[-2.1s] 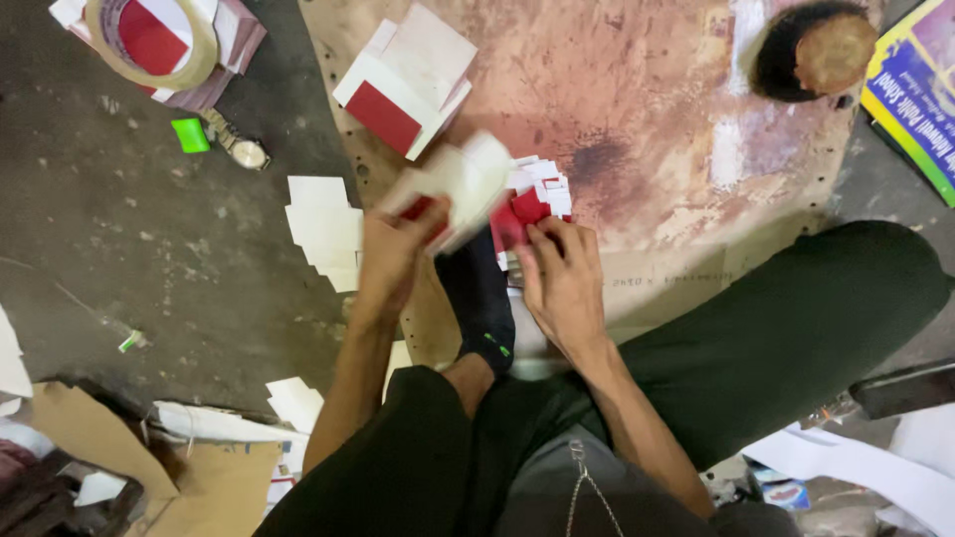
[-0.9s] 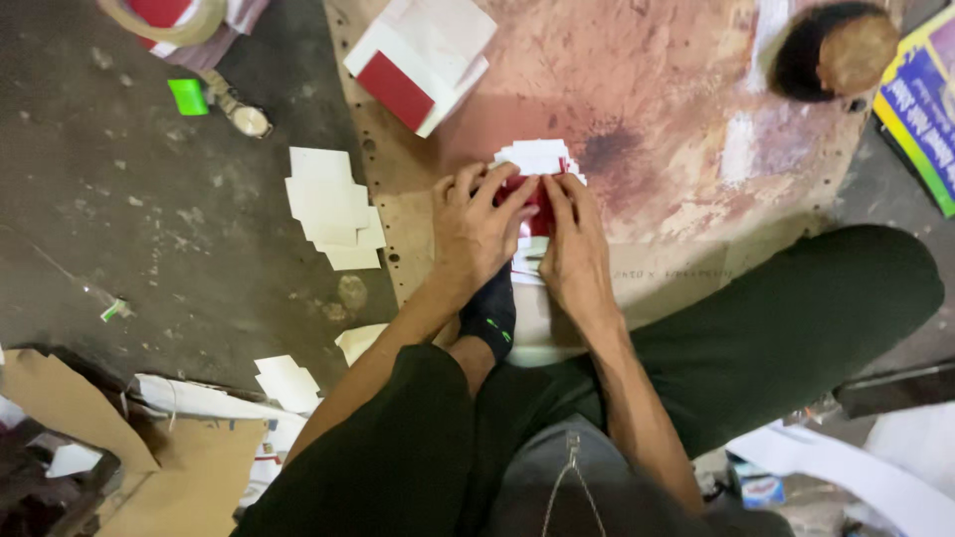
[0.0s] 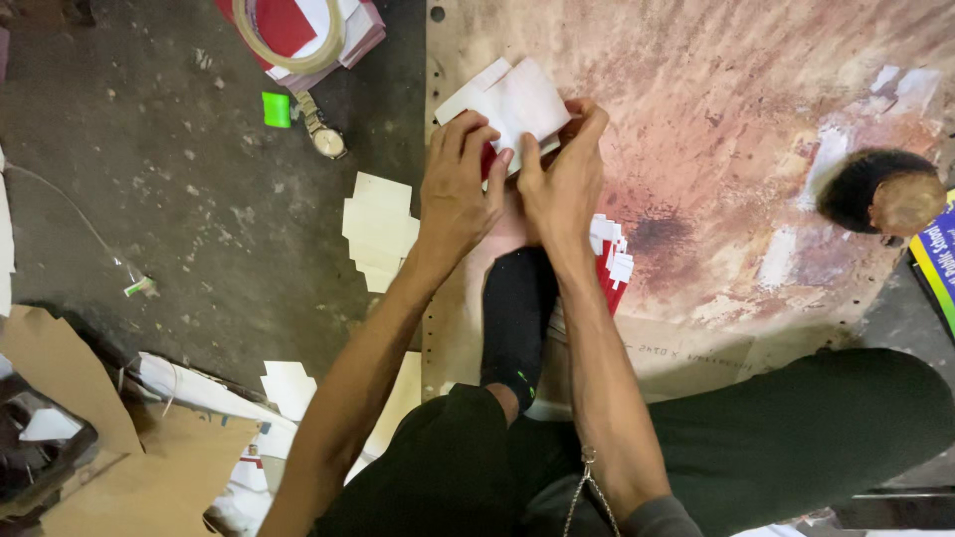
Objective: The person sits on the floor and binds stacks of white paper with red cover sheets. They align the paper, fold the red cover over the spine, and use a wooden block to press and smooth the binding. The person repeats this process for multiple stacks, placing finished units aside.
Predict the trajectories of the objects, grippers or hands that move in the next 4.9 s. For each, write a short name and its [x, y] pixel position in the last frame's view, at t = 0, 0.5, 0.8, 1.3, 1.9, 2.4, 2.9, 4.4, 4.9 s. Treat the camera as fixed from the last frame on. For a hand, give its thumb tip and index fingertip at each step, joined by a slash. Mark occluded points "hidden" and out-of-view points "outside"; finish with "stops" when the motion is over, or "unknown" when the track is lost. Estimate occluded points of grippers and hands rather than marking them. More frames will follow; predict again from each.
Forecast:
stack of unfolded white and red paper blanks: [504, 116] [571, 255] [595, 307] [564, 282] [572, 287] [574, 242] [573, 250] [552, 271] [563, 296]
left hand: [499, 151]/[485, 129] [538, 258]/[545, 230] [559, 305]/[570, 281] [535, 299]/[538, 260] [522, 294]/[526, 271] [530, 267]/[533, 245] [518, 269]/[526, 249] [513, 258]/[518, 224] [535, 283]/[535, 250]
right hand: [526, 136]/[568, 105] [597, 261]/[610, 250] [611, 282]/[614, 276] [570, 285]/[602, 272] [604, 312]/[603, 305] [604, 299]/[599, 289] [608, 290]/[609, 267] [608, 294]/[608, 274] [611, 307]/[620, 285]

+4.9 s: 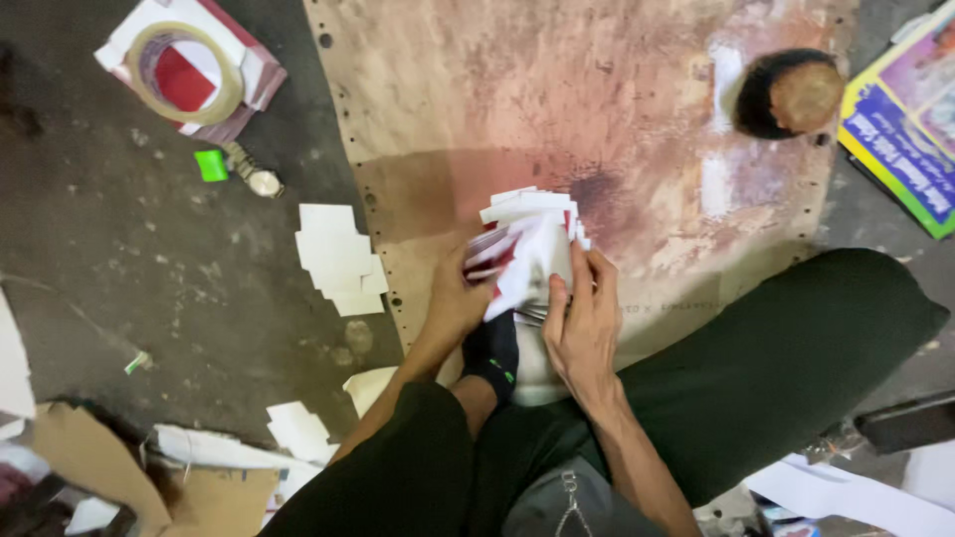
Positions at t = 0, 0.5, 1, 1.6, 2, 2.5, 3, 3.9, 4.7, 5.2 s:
pile of folded red and white paper blanks: [549, 236] [549, 241] [548, 249] [548, 251] [555, 246] [548, 291] [561, 259] [582, 241] [584, 246] [582, 250]
stack of unfolded white and red paper blanks: [515, 265] [512, 266] [508, 276] [482, 219] [509, 261] [494, 245] [493, 243] [512, 243] [519, 249] [499, 232]
left hand: [489, 260]/[484, 228] [490, 252]/[486, 223] [488, 270]/[477, 242] [485, 254]/[475, 236] [484, 257]/[473, 222] [467, 246]/[460, 213] [473, 253]/[463, 233] [500, 243]/[491, 223] [497, 249]/[480, 237] [499, 251]/[483, 226]
right hand: [555, 264]/[560, 241] [554, 272]/[555, 250] [548, 277]/[551, 252] [540, 289]/[547, 273] [555, 281]/[564, 260] [545, 180]/[577, 121] [531, 296]/[551, 269] [549, 282]/[553, 262] [548, 277]/[555, 249] [543, 289]/[549, 260]

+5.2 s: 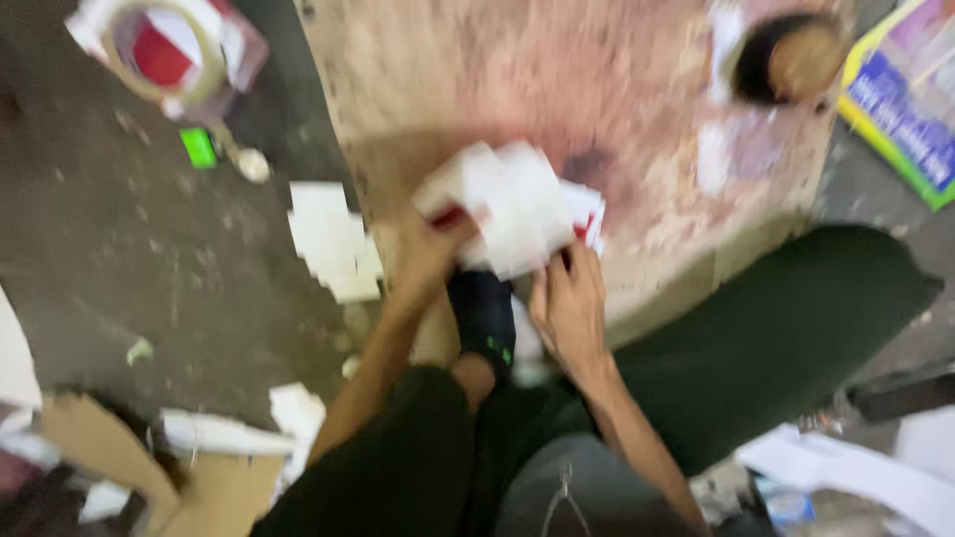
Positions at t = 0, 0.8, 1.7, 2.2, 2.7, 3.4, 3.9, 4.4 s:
pile of folded red and white paper blanks: [580, 224] [564, 210] [574, 211] [560, 222] [554, 222] [549, 228] [537, 225] [534, 227]
stack of unfolded white and red paper blanks: [495, 206] [491, 176] [483, 180] [503, 212] [467, 199] [471, 200] hidden hidden
left hand: [495, 226]/[478, 201] [490, 211]/[479, 200] [494, 207]/[479, 193] [501, 224]/[478, 211] [494, 219]/[478, 212] [502, 214]/[488, 209] [508, 229]/[515, 194] [533, 245]/[534, 188]
right hand: [540, 264]/[546, 234] [534, 269]/[547, 236] [537, 257]/[549, 233] [526, 275]/[542, 238] [533, 258]/[543, 233] [551, 249]/[554, 233] [538, 264]/[537, 243] [590, 194]/[590, 171]

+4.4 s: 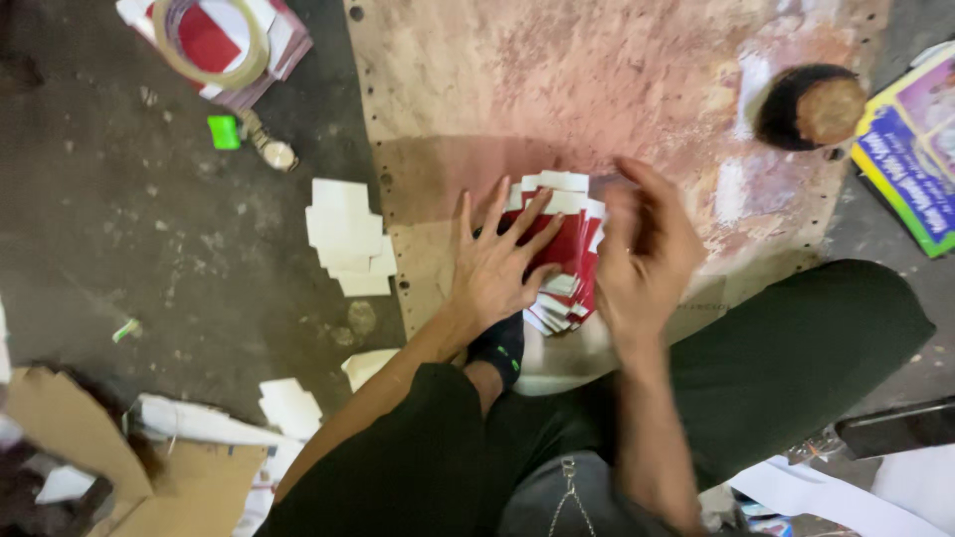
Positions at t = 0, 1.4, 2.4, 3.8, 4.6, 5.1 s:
pile of folded red and white paper blanks: [558, 248] [560, 237] [602, 253] [592, 227] [523, 225] [535, 207]
left hand: [556, 265]/[563, 210] [503, 212]/[497, 166] [572, 265]/[573, 225] [569, 233]/[566, 212] [523, 254]/[524, 188] [559, 267]/[514, 178]
right hand: [621, 220]/[621, 199] [562, 261]/[596, 204] [646, 230]/[627, 192] [616, 232]/[627, 194] [499, 276]/[540, 183] [632, 262]/[639, 180]

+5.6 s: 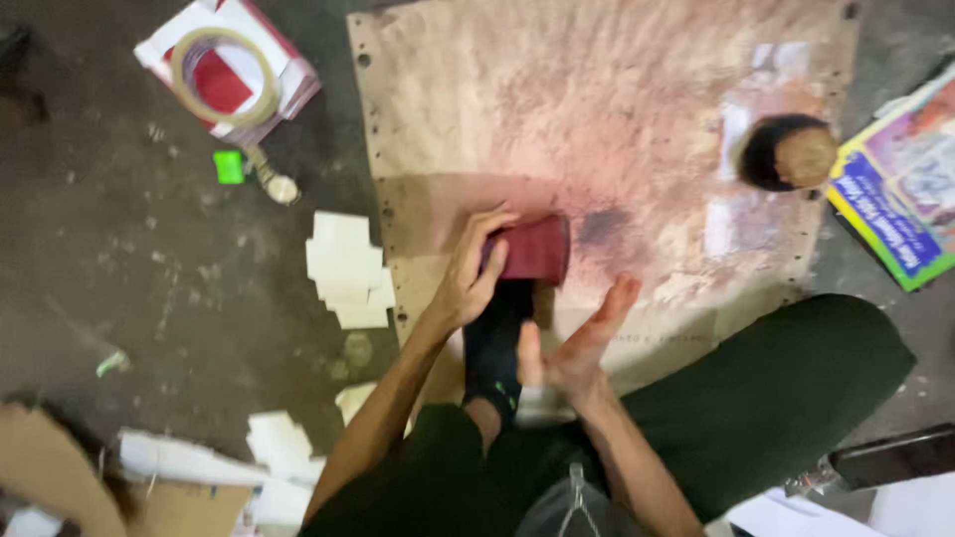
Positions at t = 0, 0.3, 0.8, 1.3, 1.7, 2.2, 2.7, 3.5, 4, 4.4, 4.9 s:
pile of folded red and white paper blanks: [530, 249] [538, 222] [522, 199] [520, 217] [523, 220] [520, 229] [515, 240] [544, 239] [527, 252] [530, 233] [549, 141]
left hand: [512, 229]/[513, 200] [522, 223]/[514, 181] [502, 211]/[509, 192] [505, 215]/[502, 191] [509, 239]/[509, 218] [497, 250]/[510, 221] [509, 257]/[511, 217] [528, 237]/[537, 215] [526, 239]/[536, 215] [531, 231]/[543, 212] [498, 184]/[522, 132]
right hand: [523, 280]/[596, 222] [539, 250]/[582, 193] [531, 246]/[549, 181] [518, 256]/[562, 200] [524, 243]/[535, 197] [535, 251]/[536, 198] [544, 252]/[546, 205] [549, 233]/[563, 199] [553, 228]/[565, 197] [550, 219]/[553, 191] [554, 179]/[573, 114]

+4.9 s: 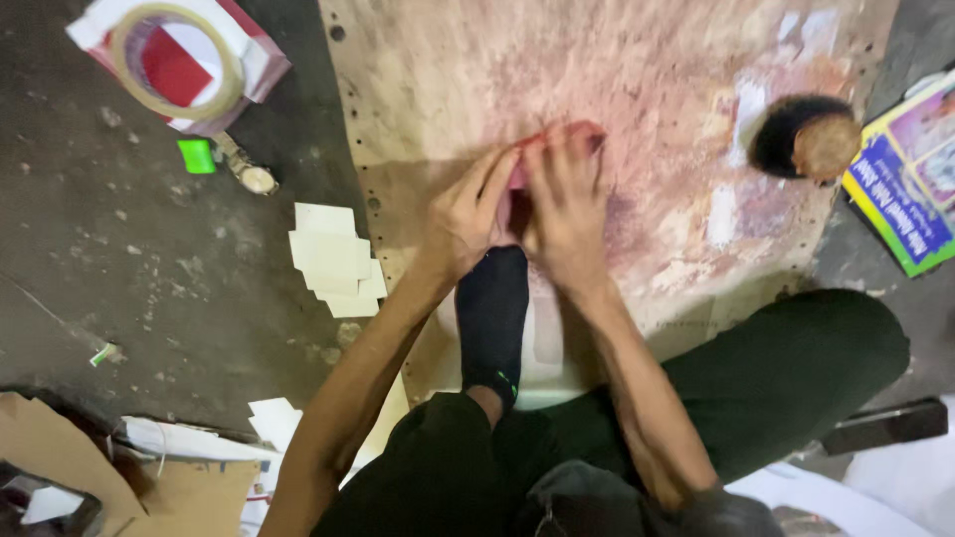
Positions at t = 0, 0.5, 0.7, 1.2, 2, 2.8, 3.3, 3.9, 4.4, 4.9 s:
pile of folded red and white paper blanks: [537, 158] [550, 144] [614, 150] [626, 142] [613, 150] [627, 153] [626, 137] [631, 143] [614, 144] [614, 146]
round wooden block with dark base: [809, 139] [809, 139] [809, 139] [809, 139] [809, 139] [806, 159] [926, 191] [756, 186] [665, 168] [752, 196]
left hand: [487, 200]/[509, 150] [495, 173]/[516, 130] [581, 164]/[593, 134] [605, 143]/[616, 123] [590, 185]/[620, 141] [562, 195]/[602, 151] [582, 175]/[605, 135] [595, 183]/[583, 97] [599, 191]/[592, 110] [592, 179]/[583, 108]
right hand: [544, 195]/[561, 133] [616, 142]/[655, 84] [584, 187]/[626, 138] [576, 167]/[661, 111] [601, 169]/[703, 112] [811, 165]/[880, 140] [939, 179]/outside [695, 161]/[731, 129] [656, 173]/[704, 137] [706, 195]/[730, 151]

